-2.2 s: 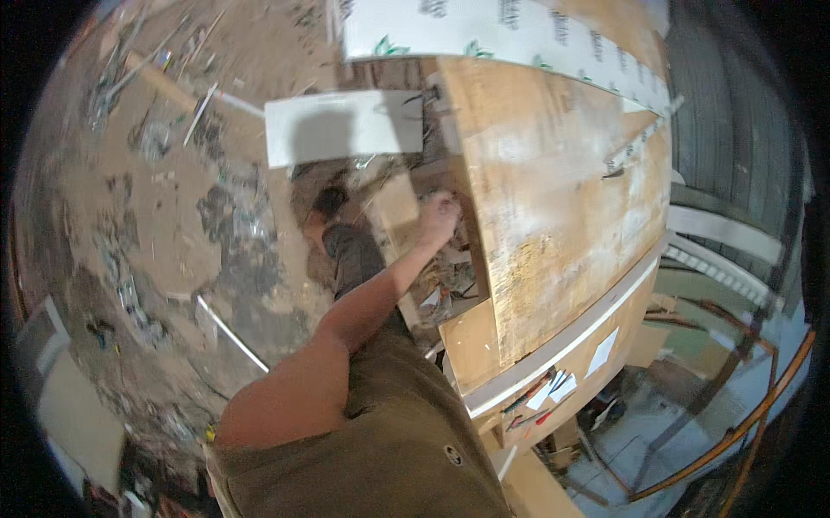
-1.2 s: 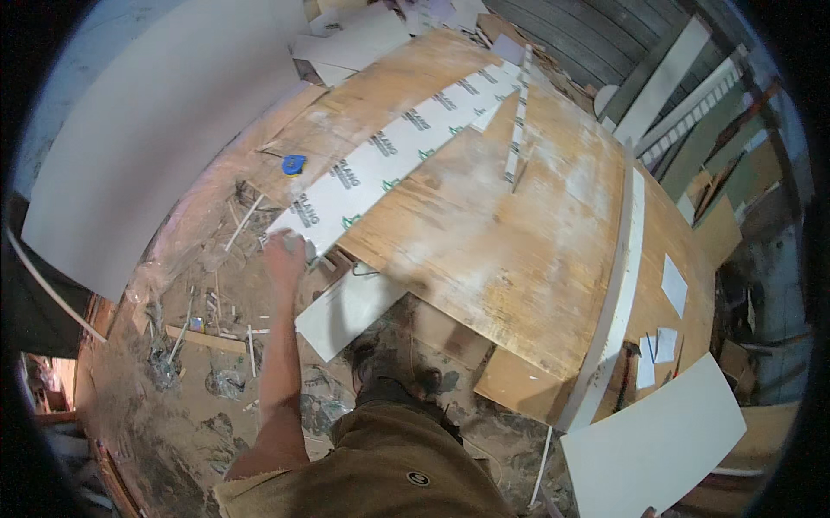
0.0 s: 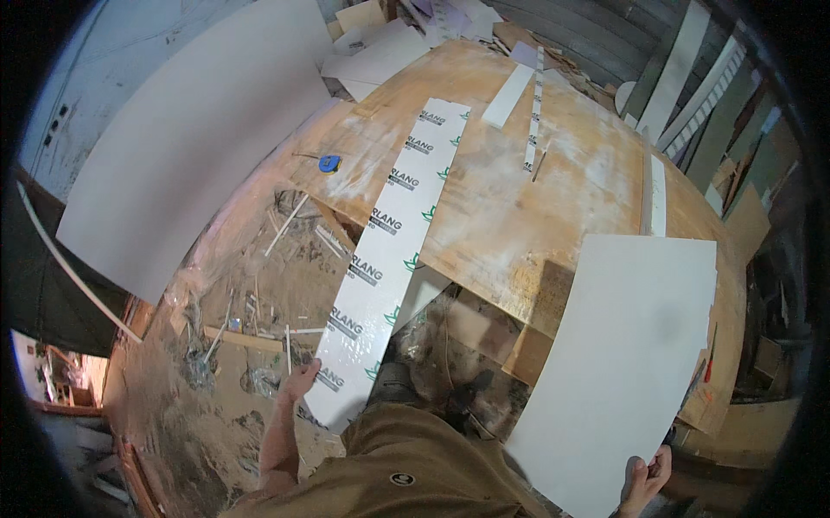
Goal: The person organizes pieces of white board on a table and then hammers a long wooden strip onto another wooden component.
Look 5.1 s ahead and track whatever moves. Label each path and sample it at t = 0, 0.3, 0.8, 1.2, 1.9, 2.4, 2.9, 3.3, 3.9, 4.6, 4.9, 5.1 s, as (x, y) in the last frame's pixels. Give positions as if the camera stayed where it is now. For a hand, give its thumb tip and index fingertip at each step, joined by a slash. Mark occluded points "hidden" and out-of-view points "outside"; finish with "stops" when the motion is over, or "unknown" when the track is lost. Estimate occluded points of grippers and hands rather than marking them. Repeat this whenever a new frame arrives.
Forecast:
long white board with printed logos: (393, 240) (399, 247) (391, 225) (434, 221) (453, 216) (459, 210) (457, 201) (457, 201) (457, 201) (476, 224) stops
plain white rectangular board: (622, 369) (589, 361) (593, 396) (651, 438) (520, 432) (484, 342) (442, 356) (485, 348) (496, 342) (506, 330) (510, 318) (513, 317)
left hand: (318, 360)/(315, 369) (364, 238)/(357, 248) (327, 229)/(322, 238) (436, 176)/(418, 178) (460, 173)/(447, 177) (455, 170)/(452, 166) (375, 239)/(380, 253) (424, 291)/(429, 284) (370, 210)/(362, 199) (332, 128)/(321, 125) (333, 130)/(317, 132) (334, 131)/(317, 132)
right hand: (639, 459)/(645, 456) (612, 448)/(619, 450) (593, 506)/(593, 513) outside outside (433, 491)/(464, 486) (486, 461)/(489, 437) (512, 415)/(520, 405) (503, 406)/(519, 396) (451, 355)/(462, 368) (451, 342)/(466, 353) (457, 344)/(474, 356)

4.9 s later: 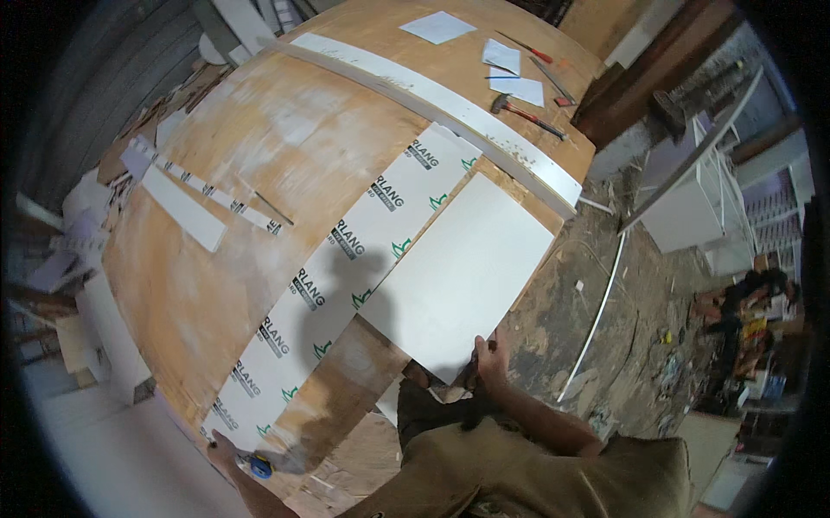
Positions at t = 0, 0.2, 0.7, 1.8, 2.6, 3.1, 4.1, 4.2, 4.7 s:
long white board with printed logos: (331, 276) (331, 281) (329, 280) (340, 267) (332, 259) (320, 260) (315, 257) (313, 258) (308, 257)
plain white rectangular board: (460, 272) (460, 268) (463, 261) (468, 255) (458, 248) (449, 237) (446, 236) stops
left hand: (214, 429)/(215, 444) (214, 428)/(214, 443) (216, 431)/(217, 447) (270, 394)/(258, 392) (402, 182)/(372, 167) (391, 172)/(363, 160) (385, 168)/(358, 157) stops
right hand: (480, 340)/(491, 324) (482, 334)/(494, 316) (490, 319)/(499, 305) (511, 309)/(510, 294) (500, 297)/(482, 276) (490, 286)/(472, 261) (483, 281)/(468, 257) (483, 280)/(467, 257) (476, 279)/(463, 255)

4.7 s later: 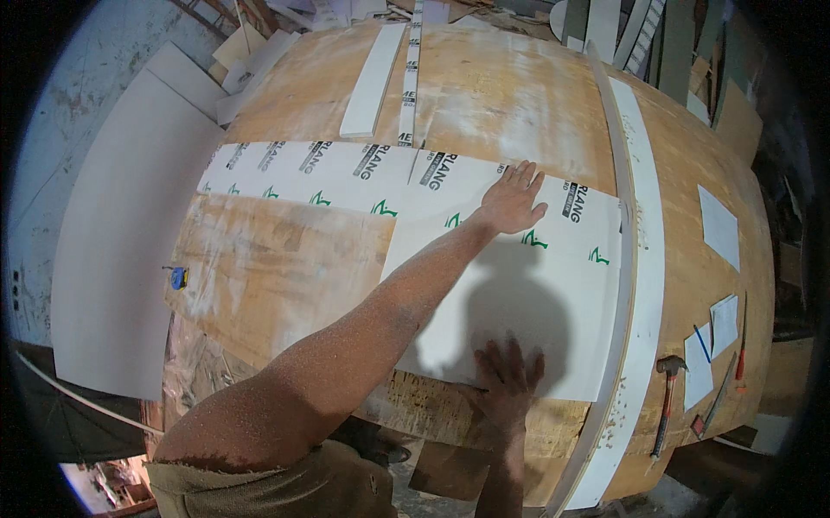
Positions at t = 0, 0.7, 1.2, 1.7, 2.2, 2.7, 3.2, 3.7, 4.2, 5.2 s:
long white board with printed logos: (405, 183) (404, 180) (407, 177) (317, 165) stops
plain white rectangular board: (499, 317) (499, 309) (501, 307) (498, 302) (498, 292) (496, 264) (495, 276) (500, 268) (501, 262) (514, 183)
short white board piece with printed logos: hidden hidden hidden (519, 195) (520, 189) (512, 181) (515, 194) (515, 186) (515, 183) (525, 122)
left hand: (543, 206)/(537, 171) (543, 204)/(538, 170) (545, 203)/(540, 169) (546, 197)/(541, 164) (550, 191)/(545, 159) (536, 177)/(531, 150) (547, 202)/(543, 176) (555, 227)/(556, 196) (555, 222)/(555, 192) (554, 158)/(550, 141)
right hand: (459, 387)/(485, 356) (478, 383)/(496, 352) (483, 381)/(493, 349) (484, 371)/(493, 339) (483, 355)/(497, 325) (479, 340)/(489, 309) (497, 349)/(504, 308) (498, 345)/(510, 312) (503, 336)/(514, 310) (526, 241)/(535, 218)

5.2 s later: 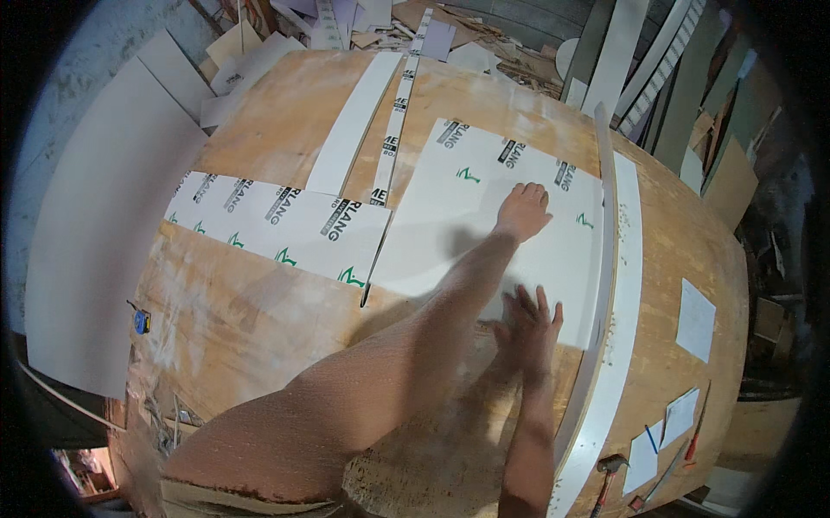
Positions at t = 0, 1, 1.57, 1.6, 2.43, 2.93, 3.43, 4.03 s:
plain white rectangular board: (493, 255) (542, 181) stops
short white board piece with printed logos: (516, 171) (545, 121) stops
left hand: (545, 227)/(544, 204) outside/(276, 517) (235, 432)/(249, 425) (232, 423)/(250, 416) (262, 409)/(276, 410) (233, 427)/(239, 413) (126, 424)/(128, 425) (154, 306)/(160, 304)
right hand: (496, 331)/(511, 305) (457, 467)/(464, 452) (332, 491)/(345, 476) (329, 491)/(342, 475) (314, 492)/(329, 473) (214, 424)/(213, 401) (192, 368)/(200, 358) (192, 372)/(203, 364)

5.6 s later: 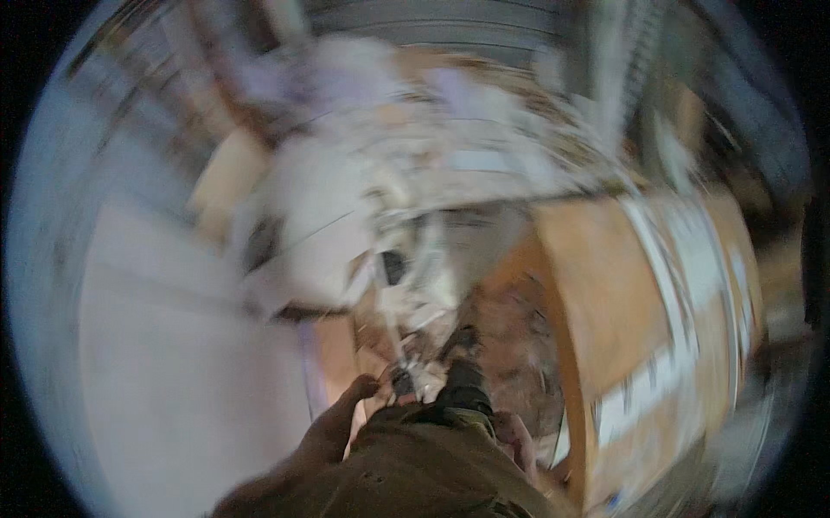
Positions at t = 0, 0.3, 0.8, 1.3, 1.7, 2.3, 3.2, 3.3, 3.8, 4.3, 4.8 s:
plain white rectangular board: (700, 268) (700, 268) (700, 268) (700, 268) (700, 268) (700, 268) (700, 268) (700, 268) (689, 274) (694, 262) (683, 260)
short white board piece with printed logos: (687, 218) (687, 218) (687, 218) (687, 218) (687, 218) (681, 223) (674, 211) (674, 211) (675, 208) (676, 205) (673, 216)
left hand: (377, 391)/(374, 390) (384, 377)/(382, 375) (438, 240)/(432, 246) (599, 166)/(600, 166) (660, 224)/(665, 223) (671, 253)/(678, 256) (658, 225)/(663, 227) (658, 225)/(662, 227) (659, 229)/(667, 229) (659, 227)/(674, 223) (658, 209)/(661, 195)
right hand: (488, 423)/(489, 420) (517, 342)/(515, 339) (577, 212)/(577, 218) (627, 260)/(623, 264) (623, 258)/(621, 264) (621, 258)/(620, 262) (646, 253)/(648, 257) (669, 260)/(673, 265) (682, 284)/(679, 306) (695, 272)/(685, 278) (662, 279)/(650, 281)

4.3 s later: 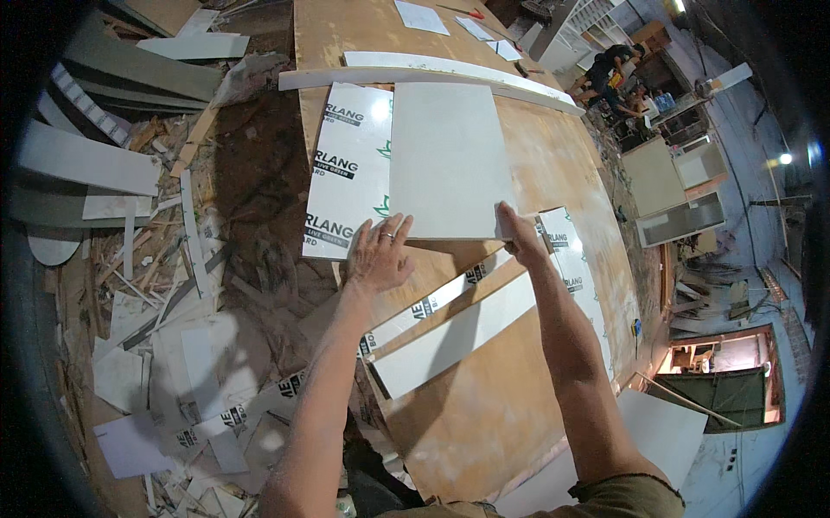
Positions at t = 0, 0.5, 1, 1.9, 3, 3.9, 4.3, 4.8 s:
plain white rectangular board: (450, 158) (546, 309) (586, 453) (583, 501) (613, 437) (659, 318) (638, 265) (612, 209)
short white board piece with printed logos: (350, 168) (353, 166) (357, 176) (597, 415) (643, 297) (597, 269) (600, 263) (606, 257)
left hand: (407, 261)/(408, 218) (350, 227)/(318, 201) (341, 239)/(323, 246) (583, 462)/(572, 450) (640, 326)/(629, 325) (614, 296)/(602, 297) (616, 290)/(604, 288) (621, 282)/(609, 283)
right hand: (504, 206)/(496, 223) (575, 393)/(563, 401) (565, 511)/(552, 501) outside (617, 432)/(610, 433) (659, 336)/(652, 338) (649, 275)/(644, 278) (627, 213)/(623, 217)

